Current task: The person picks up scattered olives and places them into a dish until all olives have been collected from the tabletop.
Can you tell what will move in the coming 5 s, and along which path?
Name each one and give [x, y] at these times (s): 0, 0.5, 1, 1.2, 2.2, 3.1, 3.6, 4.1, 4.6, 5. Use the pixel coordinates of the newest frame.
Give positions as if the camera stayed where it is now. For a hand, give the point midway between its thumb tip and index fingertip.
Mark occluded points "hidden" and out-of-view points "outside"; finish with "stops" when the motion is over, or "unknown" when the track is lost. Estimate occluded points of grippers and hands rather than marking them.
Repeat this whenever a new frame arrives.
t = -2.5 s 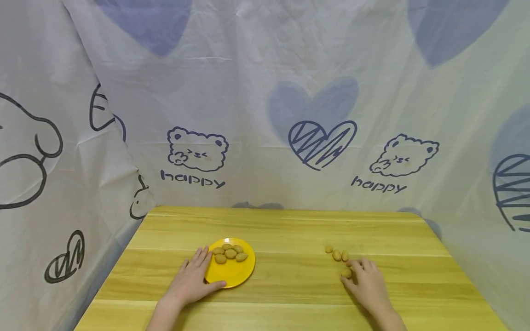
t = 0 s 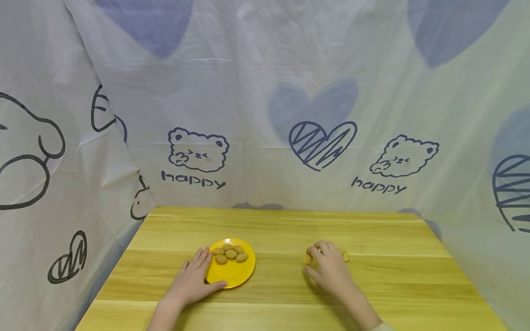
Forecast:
yellow-green olive: [307, 259] [292, 259] [275, 261] [269, 263] [246, 265] [233, 266] stops
right hand: [302, 257] [287, 255] [272, 257] [265, 259] [244, 259] [231, 260] [228, 259] [229, 257] stops

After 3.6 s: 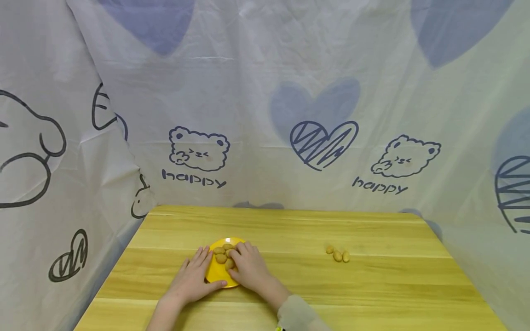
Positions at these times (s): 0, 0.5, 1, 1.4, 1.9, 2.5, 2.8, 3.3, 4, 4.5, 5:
right hand: [229, 258] [229, 256] [229, 256] [233, 256] [243, 257] [260, 256] [273, 256] [294, 256] [317, 256] [329, 255] [331, 251]

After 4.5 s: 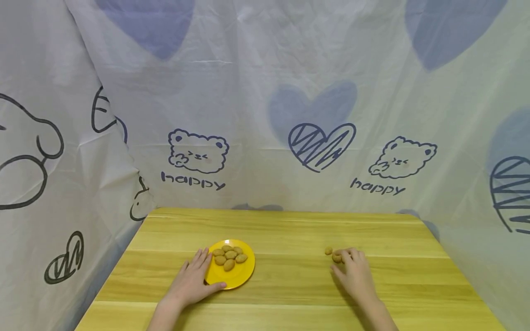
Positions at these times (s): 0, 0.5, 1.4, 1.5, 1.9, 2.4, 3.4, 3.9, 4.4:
yellow-green olive: [336, 257] [336, 257] [336, 255] [336, 255] [336, 256] [331, 257] [316, 262] [304, 262] [292, 264]
right hand: [328, 256] [330, 252] [330, 252] [330, 252] [329, 252] [325, 253] [311, 257] [300, 258] [287, 260]

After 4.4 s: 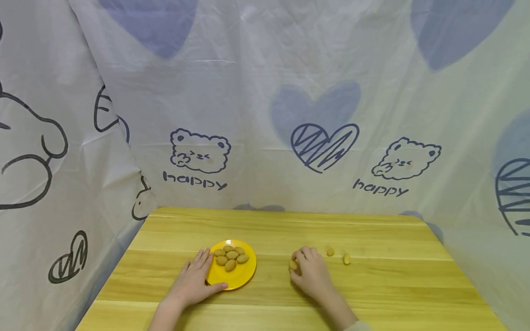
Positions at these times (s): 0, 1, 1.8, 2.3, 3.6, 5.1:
yellow-green olive: [293, 265] [269, 273] [256, 271] [252, 270] [239, 267] [240, 267]
right hand: [289, 261] [266, 268] [255, 266] [250, 265] [239, 261] [261, 253]

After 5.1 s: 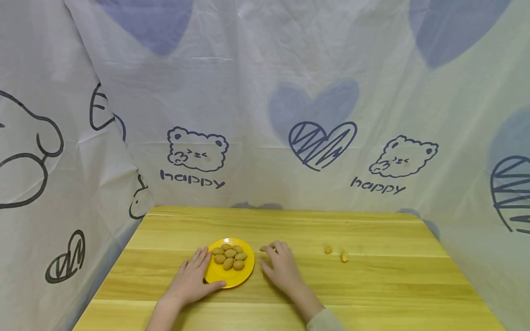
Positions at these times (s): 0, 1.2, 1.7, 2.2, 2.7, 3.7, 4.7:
right hand: [259, 251] [292, 242] [308, 239] [318, 240] [322, 243] [323, 245] [318, 242]

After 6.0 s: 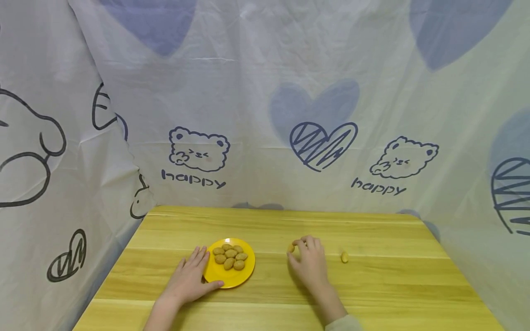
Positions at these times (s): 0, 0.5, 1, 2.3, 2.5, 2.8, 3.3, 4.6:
yellow-green olive: [291, 248] [278, 252] [266, 254] [236, 261] [232, 263] [228, 262] [221, 265] [221, 267]
right hand: [288, 245] [275, 249] [264, 251] [235, 257] [231, 258] [226, 258] [221, 258] [222, 259]

